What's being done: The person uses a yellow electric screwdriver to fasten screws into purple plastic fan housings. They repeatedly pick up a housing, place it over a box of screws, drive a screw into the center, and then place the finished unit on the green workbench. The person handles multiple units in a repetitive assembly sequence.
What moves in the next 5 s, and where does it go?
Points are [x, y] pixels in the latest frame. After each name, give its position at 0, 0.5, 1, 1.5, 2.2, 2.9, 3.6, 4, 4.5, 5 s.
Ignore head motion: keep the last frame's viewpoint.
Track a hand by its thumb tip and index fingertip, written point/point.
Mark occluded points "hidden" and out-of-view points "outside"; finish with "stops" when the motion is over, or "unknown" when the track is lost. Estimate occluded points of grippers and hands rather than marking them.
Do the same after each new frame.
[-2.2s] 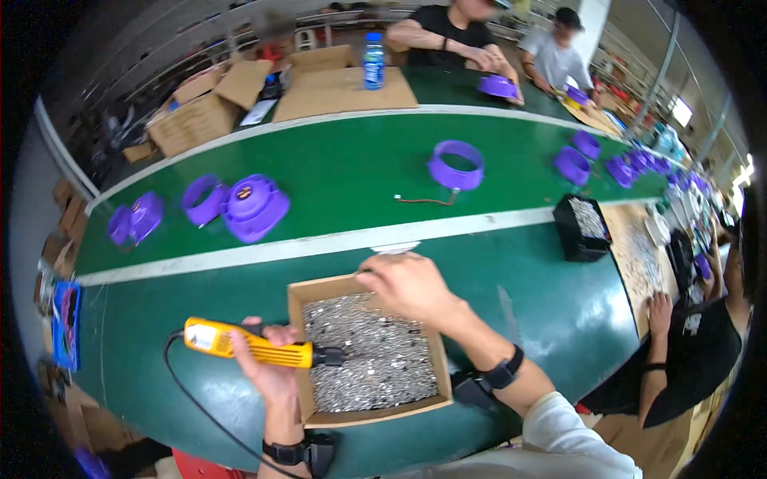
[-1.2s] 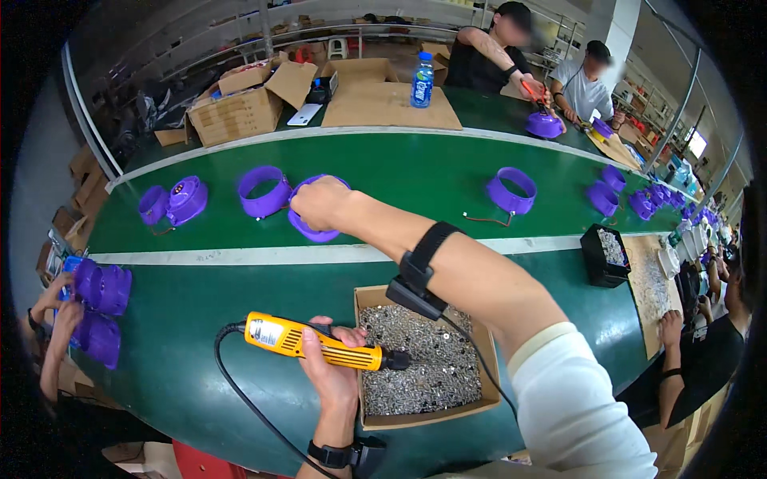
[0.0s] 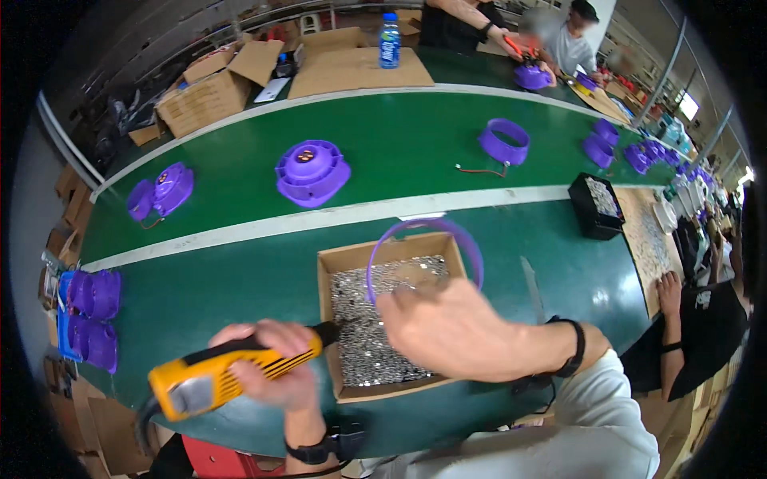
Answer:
yellow electric screwdriver: [237, 369] [308, 435] [383, 413] [445, 368] [472, 335] [488, 345] [499, 339] [442, 364] [239, 409] [249, 359]
purple plastic ring housing with wire: [425, 266] [423, 311] [404, 314] [411, 308] [417, 306] [430, 304] [440, 301] [443, 302] [488, 285] [427, 196]
left hand: [226, 368]/[243, 326] outside/[283, 384] outside/[352, 358] [479, 433]/[418, 330] [514, 369]/[448, 312] [522, 378]/[460, 298] [526, 375]/[496, 328] [471, 432]/[435, 322] [213, 430]/[233, 362] [230, 361]/[253, 327]
right hand: [407, 321]/[409, 308] [452, 359]/[442, 341] [420, 365]/[422, 350] [432, 357]/[427, 351] [430, 356]/[421, 351] [425, 355]/[428, 354] [424, 354]/[427, 354] [422, 355]/[423, 350] [439, 329]/[440, 316] [416, 213]/[414, 203]

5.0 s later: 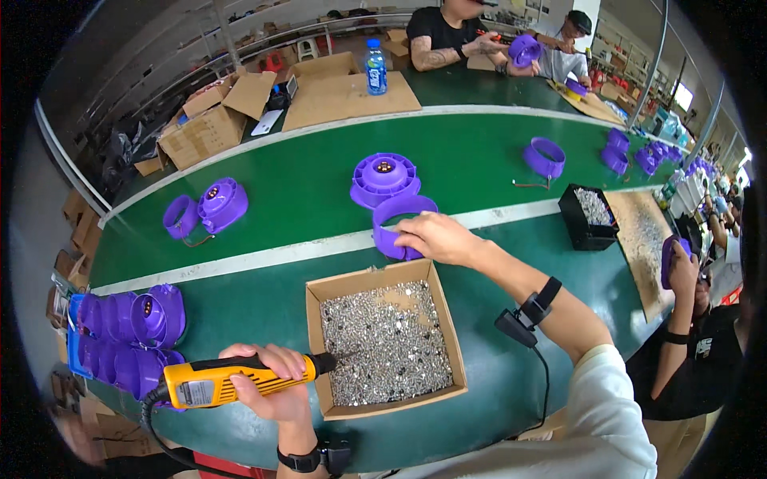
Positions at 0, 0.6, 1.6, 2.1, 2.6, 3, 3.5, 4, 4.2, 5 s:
yellow electric screwdriver: [242, 377] [266, 349] stops
purple plastic ring housing with wire: [404, 226] [383, 162] [503, 152] stops
left hand: [225, 378]/[246, 350] [241, 342]/[269, 329] [233, 327]/[259, 325] [230, 329]/[268, 342] [237, 330]/[259, 322] stops
right hand: [398, 241]/[398, 231] [378, 177]/[378, 167] [356, 308]/[348, 274] [358, 307]/[348, 273] stops

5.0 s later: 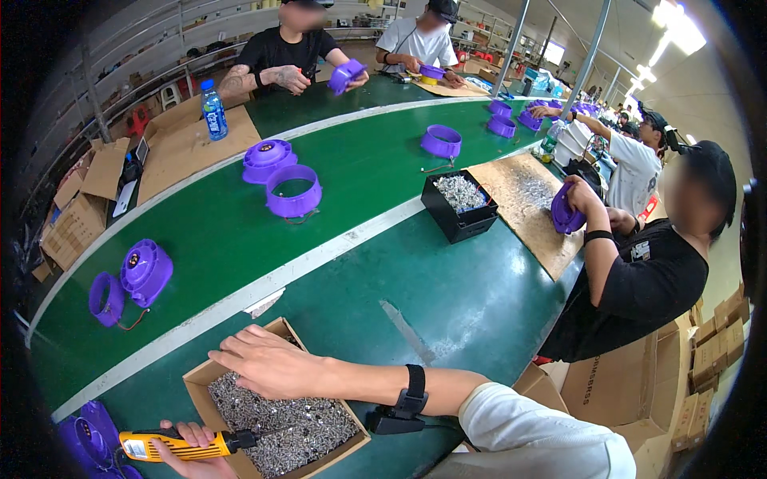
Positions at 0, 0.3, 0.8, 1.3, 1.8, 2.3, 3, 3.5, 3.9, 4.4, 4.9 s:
yellow electric screwdriver: [179, 445] [179, 445] [179, 444] [180, 444] [182, 445] [182, 443] [186, 443] [175, 450] hidden outside [198, 475]
purple plastic ring housing with wire: [107, 299] [107, 299] [107, 299] [107, 299] [107, 299] [107, 299] [136, 278] [105, 277] [254, 409] [265, 396] [268, 395]
left hand: [153, 438]/[164, 421] [153, 438]/[164, 422] [153, 437]/[165, 422] [153, 437]/[165, 422] [154, 439]/[166, 422] [159, 439]/[175, 422] [167, 439]/[182, 419] [155, 449]/[165, 427] unknown
right hand: [244, 382]/[217, 352] [244, 382]/[217, 353] [245, 383]/[217, 351] [243, 383]/[217, 352] [244, 382]/[218, 352] [245, 378]/[218, 342] [156, 285]/[154, 279] [129, 319]/[121, 308] [300, 437]/[293, 427] [300, 432]/[300, 425] [301, 431]/[297, 425]

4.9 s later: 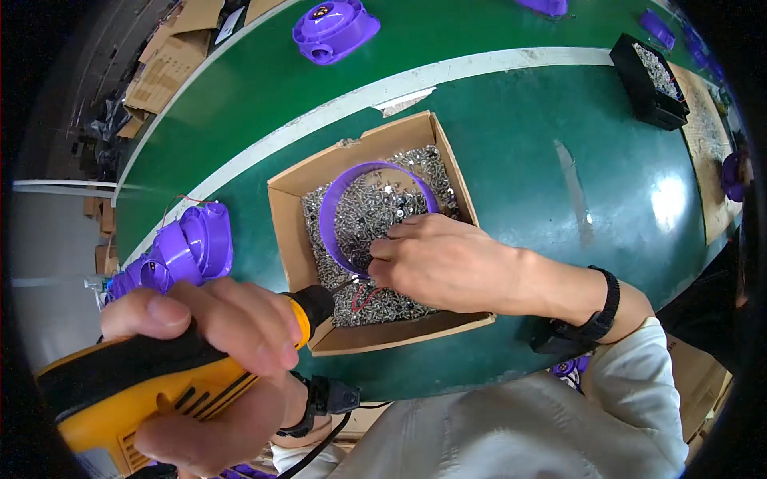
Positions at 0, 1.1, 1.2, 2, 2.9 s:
yellow electric screwdriver: [180, 381] [168, 357] [167, 362] [218, 396] [162, 368]
left hand: [149, 458]/[159, 280] [125, 438]/[172, 290] [123, 440]/[169, 291] outside/[211, 329] [144, 384]/[151, 331]
right hand: [403, 280]/[400, 271] [403, 281]/[402, 272] [403, 281]/[402, 272] [401, 279]/[397, 270] [369, 292]/[369, 268]

